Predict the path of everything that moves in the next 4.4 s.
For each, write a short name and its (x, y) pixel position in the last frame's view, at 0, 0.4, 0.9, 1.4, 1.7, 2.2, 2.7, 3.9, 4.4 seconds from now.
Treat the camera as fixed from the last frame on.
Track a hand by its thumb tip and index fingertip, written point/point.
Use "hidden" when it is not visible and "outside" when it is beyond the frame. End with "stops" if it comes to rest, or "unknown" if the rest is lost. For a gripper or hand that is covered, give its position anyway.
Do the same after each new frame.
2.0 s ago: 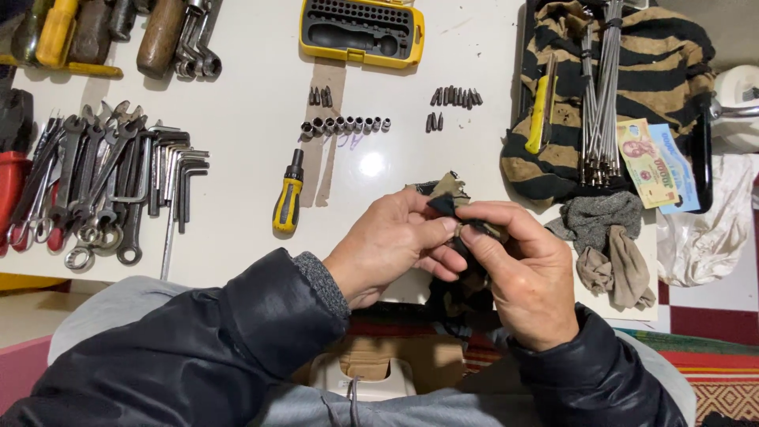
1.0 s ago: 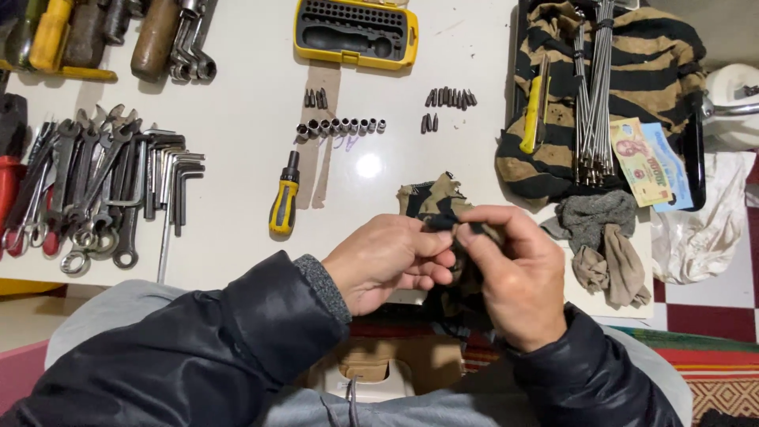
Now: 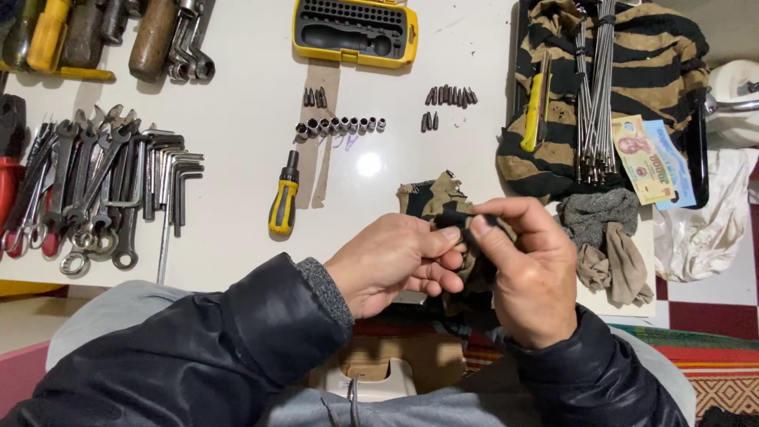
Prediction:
left hand: (462, 232)/(455, 259) (458, 239)/(458, 252) (463, 230)/(468, 245) (463, 229)/(462, 252) stops
right hand: (476, 224)/(478, 212) (471, 234)/(469, 219) (480, 229)/(480, 218) (492, 220)/(501, 197) (493, 216)/(506, 202) (504, 218)/(512, 202) (491, 224)/(494, 211) (502, 218)/(518, 190) (493, 221)/(498, 202)

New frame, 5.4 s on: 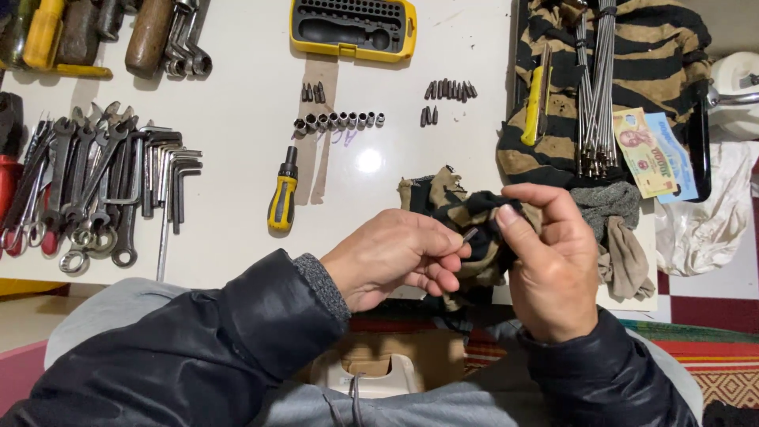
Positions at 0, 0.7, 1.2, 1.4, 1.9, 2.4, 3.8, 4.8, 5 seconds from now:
right hand: (502, 211)/(508, 191) (473, 237)/(470, 219) (477, 239)/(480, 213) (479, 224)/(487, 207) (488, 219)/(489, 205) (489, 220)/(483, 210) (477, 226)/(483, 205) (478, 237)/(472, 219) (513, 205)/(517, 186)

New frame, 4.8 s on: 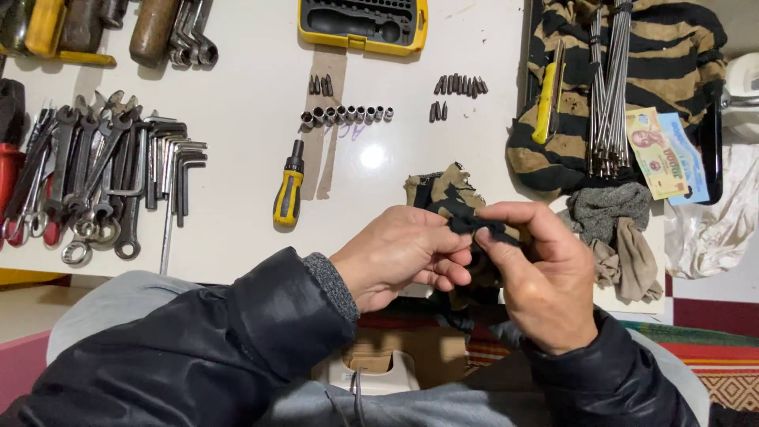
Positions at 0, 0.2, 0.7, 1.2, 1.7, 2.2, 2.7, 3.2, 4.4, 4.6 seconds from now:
black and tan striped rag: (477, 251) (490, 243) (484, 248) (489, 248) (483, 247) (464, 245) (444, 227) (442, 219) (459, 228) (438, 221)
small metal screwdriver bit: hidden (480, 233) hidden hidden hidden (453, 203) (434, 199) (416, 195) (428, 184) hidden
left hand: (470, 242)/(462, 249) (476, 237)/(472, 255) (470, 232)/(472, 248) (475, 236)/(481, 249) (475, 230)/(470, 251) (443, 234)/(441, 240) (440, 203)/(446, 218) (401, 193)/(400, 216) (412, 184)/(422, 201) (425, 205)/(416, 228)
right hand: (488, 235)/(483, 217) (526, 204)/(530, 183) (493, 222)/(491, 206) (499, 214)/(494, 201) (498, 211)/(499, 195) (473, 216)/(466, 209) (465, 201)/(459, 190) (465, 173)/(461, 155) (486, 204)/(493, 207) (439, 244)/(448, 222)

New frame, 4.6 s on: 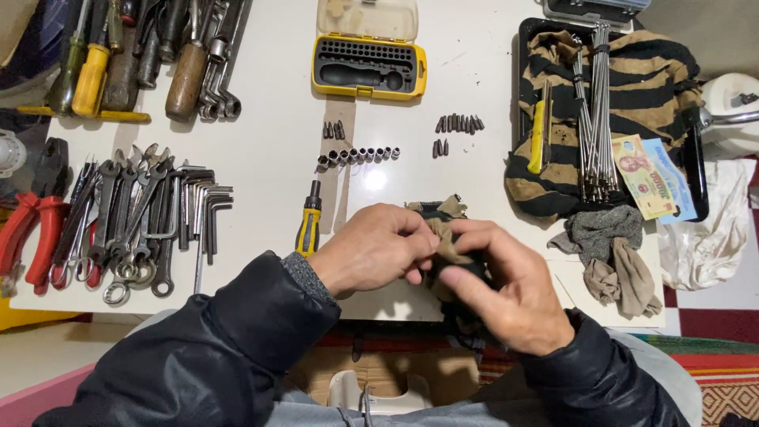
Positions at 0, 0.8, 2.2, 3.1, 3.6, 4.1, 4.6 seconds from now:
black and tan striped rag: (448, 255) (451, 265) (455, 284) (447, 277) (454, 279) (465, 287) (456, 284)
left hand: (435, 241)/(428, 262) (439, 248)/(436, 267) (452, 264)/(447, 280) (442, 250)/(436, 265) (451, 256)/(446, 272) (453, 261)/(447, 270) (451, 254)/(449, 268)
right hand: (450, 276)/(457, 256) (453, 262)/(446, 244) (472, 268)/(467, 271) (461, 256)/(453, 257) (467, 264)/(459, 259) (463, 249)/(461, 266) (474, 252)/(485, 273)

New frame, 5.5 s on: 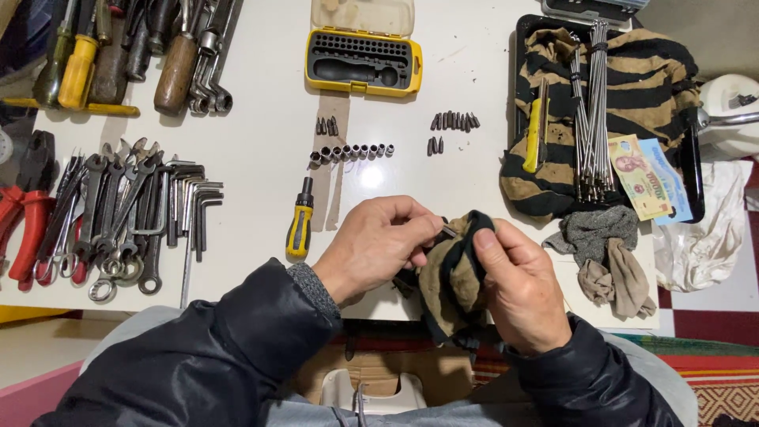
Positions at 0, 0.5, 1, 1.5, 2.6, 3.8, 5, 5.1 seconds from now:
black and tan striped rag: (453, 273) (463, 265) (460, 275) (451, 273) (459, 286) (460, 284) (463, 275) (469, 266)
small metal screwdriver bit: (448, 231) hidden hidden hidden hidden hidden (460, 246) (458, 243)
left hand: (442, 220)/(440, 235) (439, 219)/(444, 232) (452, 239)/(450, 262) (445, 235)/(439, 258) (449, 255)/(435, 265) (454, 254)/(441, 264) (447, 250)/(454, 263) (447, 247)/(453, 262)
right hand: (480, 233)/(459, 233) (493, 226)/(476, 239) (472, 245)/(465, 245) (464, 253)/(451, 220) (461, 266)/(468, 256) (468, 260)/(479, 254) (476, 246)/(477, 227) (498, 231)/(502, 214)

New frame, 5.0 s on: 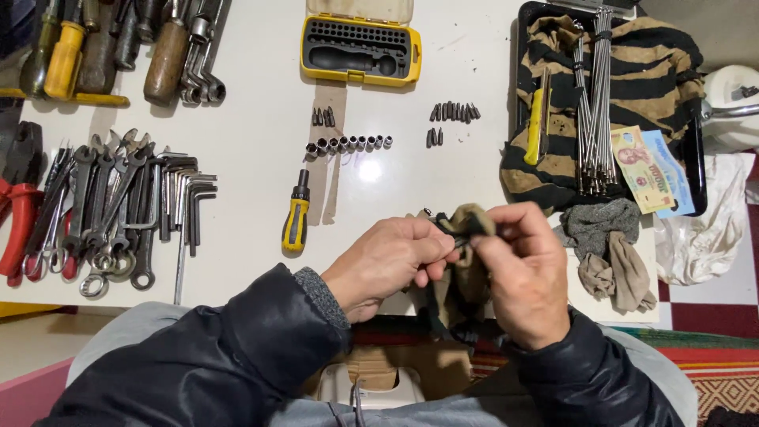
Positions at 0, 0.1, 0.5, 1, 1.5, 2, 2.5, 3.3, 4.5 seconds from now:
black and tan striped rag: (463, 270) (468, 261) (473, 259) (462, 269) (472, 261) (469, 261) (463, 267) stops
right hand: (475, 241)/(476, 222) (498, 226)/(502, 208) (498, 216)/(504, 199) (472, 241)/(477, 223) (493, 222)/(502, 202) (488, 225)/(495, 205) (476, 244)/(480, 226) (471, 244)/(474, 225) (467, 251)/(472, 235)

